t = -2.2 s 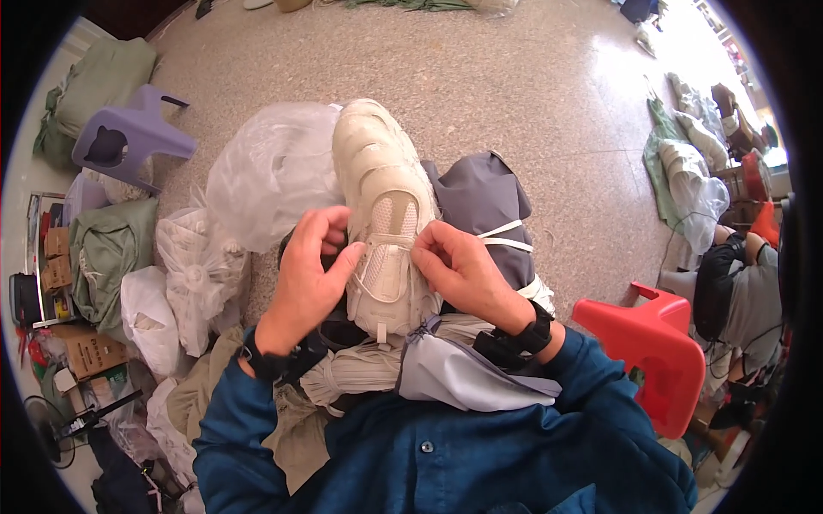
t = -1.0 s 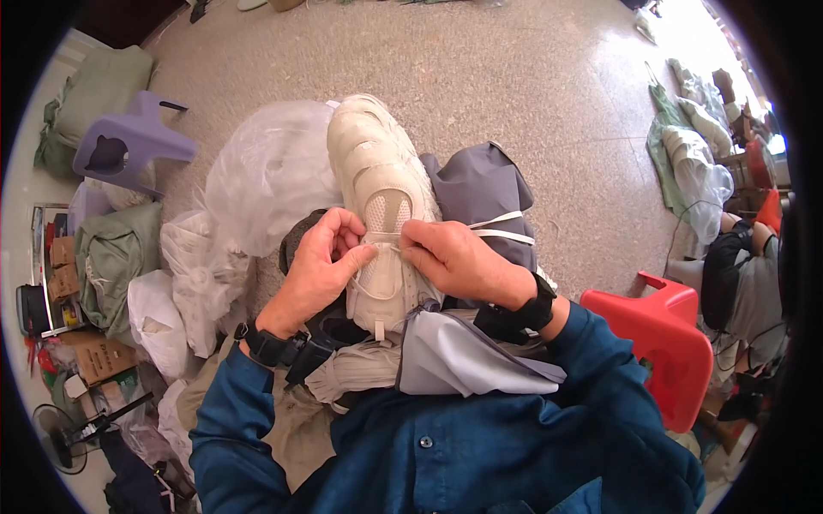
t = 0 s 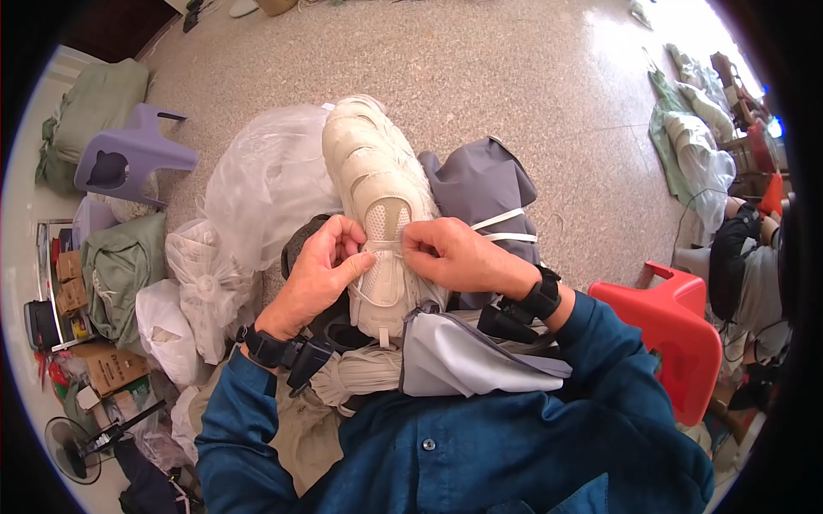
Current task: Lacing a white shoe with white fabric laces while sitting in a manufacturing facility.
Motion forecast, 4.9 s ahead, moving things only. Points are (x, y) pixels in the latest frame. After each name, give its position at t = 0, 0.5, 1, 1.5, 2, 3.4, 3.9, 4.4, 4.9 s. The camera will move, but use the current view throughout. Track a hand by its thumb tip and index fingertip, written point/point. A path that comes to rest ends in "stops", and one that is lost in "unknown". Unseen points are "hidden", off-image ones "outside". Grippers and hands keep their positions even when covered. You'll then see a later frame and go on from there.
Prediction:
white shoe upper stack: (382, 213) (383, 217) (381, 217) (382, 218) (380, 218) (367, 227) (367, 234) (380, 219) (378, 217)
white fabric shoelace: (385, 249) (389, 249) (384, 244) (394, 245) (379, 245) (369, 254) (392, 254) (416, 223) (416, 227)
left hand: (371, 258)/(365, 242) (374, 254)/(365, 240) (376, 253)/(366, 238) (377, 245)/(375, 238) (306, 266)/(304, 264) (348, 262)/(348, 267) (350, 262)/(359, 254) (362, 227)/(366, 228) (367, 234)/(366, 223)
right hand: (410, 255)/(418, 256) (413, 262)/(420, 257) (404, 248)/(405, 244) (411, 252)/(415, 241) (410, 252)/(415, 236) (391, 258)/(386, 238) (406, 126)/(394, 125) (549, 143)/(538, 150) (537, 199)/(536, 185)

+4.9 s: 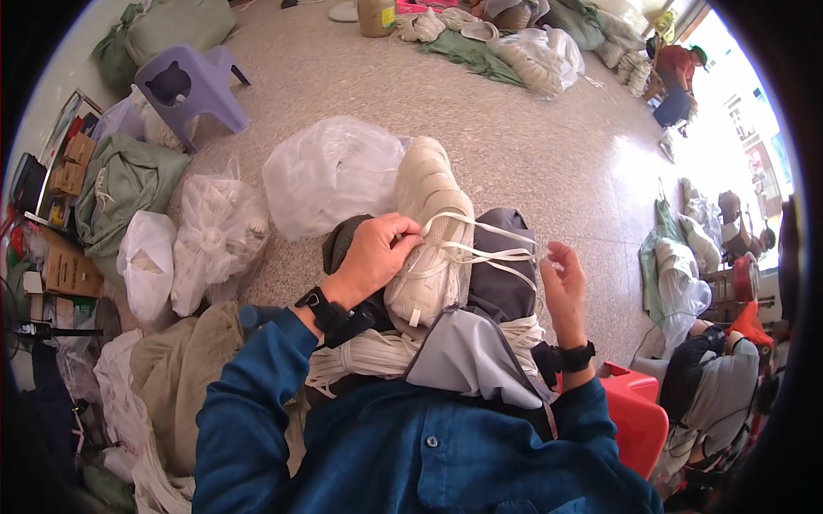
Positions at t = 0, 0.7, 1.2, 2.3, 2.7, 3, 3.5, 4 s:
white shoe upper stack: (431, 229) (430, 230) (429, 226) (431, 224) (431, 216) (427, 212) (435, 246) (441, 260)
white fabric shoelace: (457, 247) (467, 248) (468, 240) (508, 244) (499, 237) (502, 234) (451, 261) (449, 263)
left hand: (417, 238)/(419, 230) (420, 254)/(423, 227) (411, 240)/(411, 231) (411, 232)/(416, 228) (418, 234)/(423, 229) (422, 232)/(422, 229) (422, 265)/(419, 253) (403, 271)/(408, 265)
right hand: (546, 258)/(547, 248) (437, 307)/(433, 269) (452, 283)/(435, 251) (418, 246)/(432, 237) (424, 248)/(429, 246) (424, 246)/(432, 243) (482, 291)/(481, 301) (485, 264)/(472, 241)

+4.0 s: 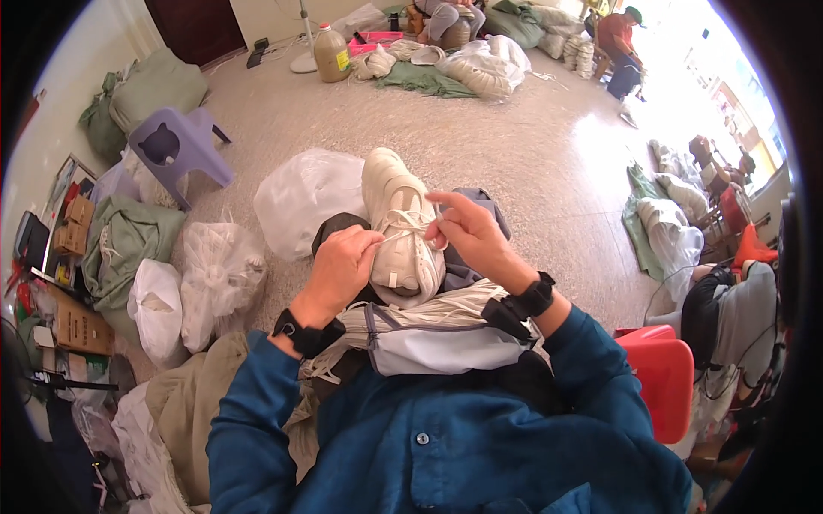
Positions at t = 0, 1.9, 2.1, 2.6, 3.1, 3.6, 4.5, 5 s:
white shoe upper stack: (401, 224) (403, 224) (403, 224) (396, 225) (389, 220) (384, 212) (387, 208) (394, 213)
white fabric shoelace: (411, 229) (503, 239) (525, 254) (405, 231) (408, 225) (402, 227) (394, 227) (388, 224)
left hand: (376, 244)/(379, 239) (428, 250)/(389, 213) (482, 281)/(486, 268) (434, 290)/(433, 281) (417, 285)/(420, 274) (413, 291)/(417, 279) (409, 293)/(409, 284) (408, 292)/(409, 284)
right hand: (441, 222)/(427, 207) (719, 183)/(695, 169) (701, 161)/(674, 143) (415, 215)/(411, 212) (383, 178)/(388, 187) (373, 196)/(381, 200) (382, 186)/(389, 183) (363, 209)/(370, 208)

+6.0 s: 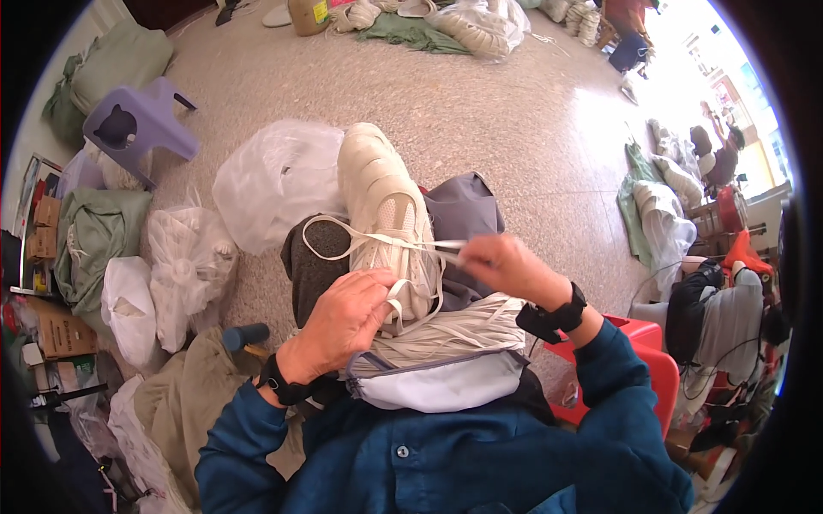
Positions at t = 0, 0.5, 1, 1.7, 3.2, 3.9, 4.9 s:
white shoe upper stack: (387, 221) (395, 228) (393, 237) (396, 239) (385, 245) (384, 235) (381, 225)
white fabric shoelace: (396, 242) (405, 242) (399, 243) (405, 238) (491, 280) (395, 242) (400, 257)
left hand: (389, 306)/(398, 285) (391, 299)/(400, 281) (389, 288)/(397, 271) (393, 287)/(395, 277) (430, 314)/(418, 312) (404, 307)/(399, 301) (421, 323)/(420, 341)
right hand: (466, 268)/(462, 265) (485, 253)/(490, 247) (442, 285)/(441, 279) (475, 259)/(473, 242) (599, 252)/(577, 272) (411, 232)/(414, 227) (398, 199)/(390, 198)

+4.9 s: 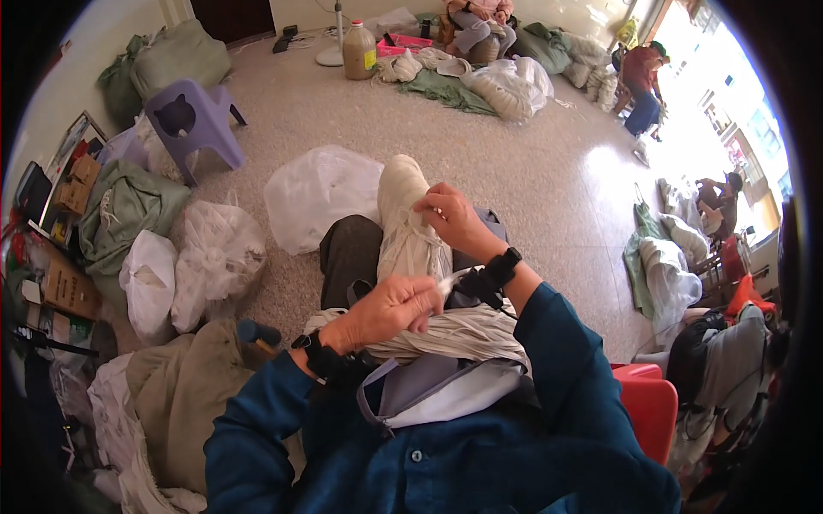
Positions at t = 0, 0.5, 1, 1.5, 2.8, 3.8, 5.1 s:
white fabric shoelace: (424, 251) (426, 263) (434, 291) (443, 287) (430, 263) (426, 259) (418, 248)
left hand: (438, 296)/(434, 316) (434, 320)/(433, 334) (422, 307)/(421, 322) (431, 303)/(432, 329) (438, 326)/(441, 320) (410, 246)/(409, 244) (242, 295)/(242, 308)
right hand: (426, 211)/(419, 210) (436, 227)/(436, 225) (440, 237)/(442, 240) (413, 205)/(422, 189) (418, 260)/(403, 262) (438, 291)/(440, 289) (651, 283)/(644, 301)

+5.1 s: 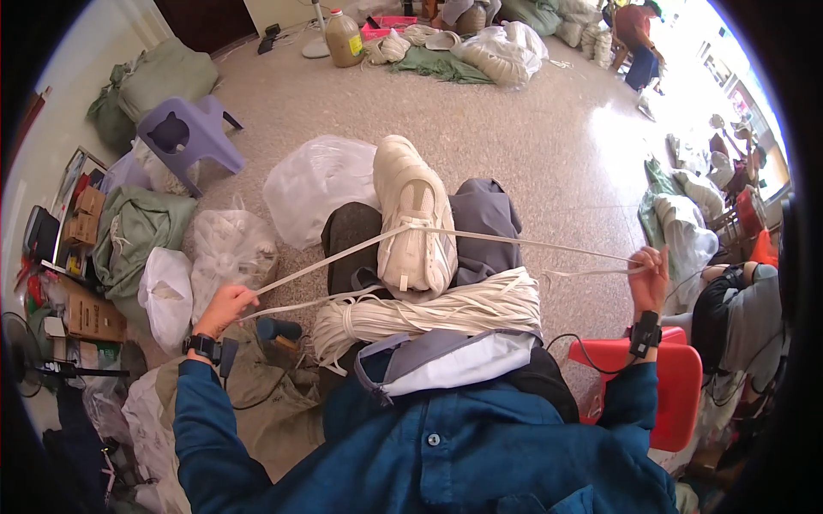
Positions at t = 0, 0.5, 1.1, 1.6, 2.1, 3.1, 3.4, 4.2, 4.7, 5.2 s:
white fabric shoelace: (417, 227) (421, 221) (418, 223) (420, 228) (421, 231) (435, 233) (439, 234) (424, 229) stops
left hand: (254, 295)/(255, 307) (338, 266)/(335, 253) (398, 206)/(400, 205) (403, 217)/(402, 213) (395, 233)/(395, 232) (440, 271)/(426, 246) (441, 267)/(428, 239) (438, 269)/(427, 233) (439, 267)/(432, 235) (433, 248)/(439, 245)
right hand: (666, 244)/(660, 263) (690, 299)/(684, 302) (435, 243)/(442, 242) (430, 253)/(441, 262) (445, 244)/(452, 256) (691, 283)/(687, 287) (671, 266)/(670, 268) (449, 236)/(450, 237) (442, 238)/(450, 240) (438, 250)/(451, 247)

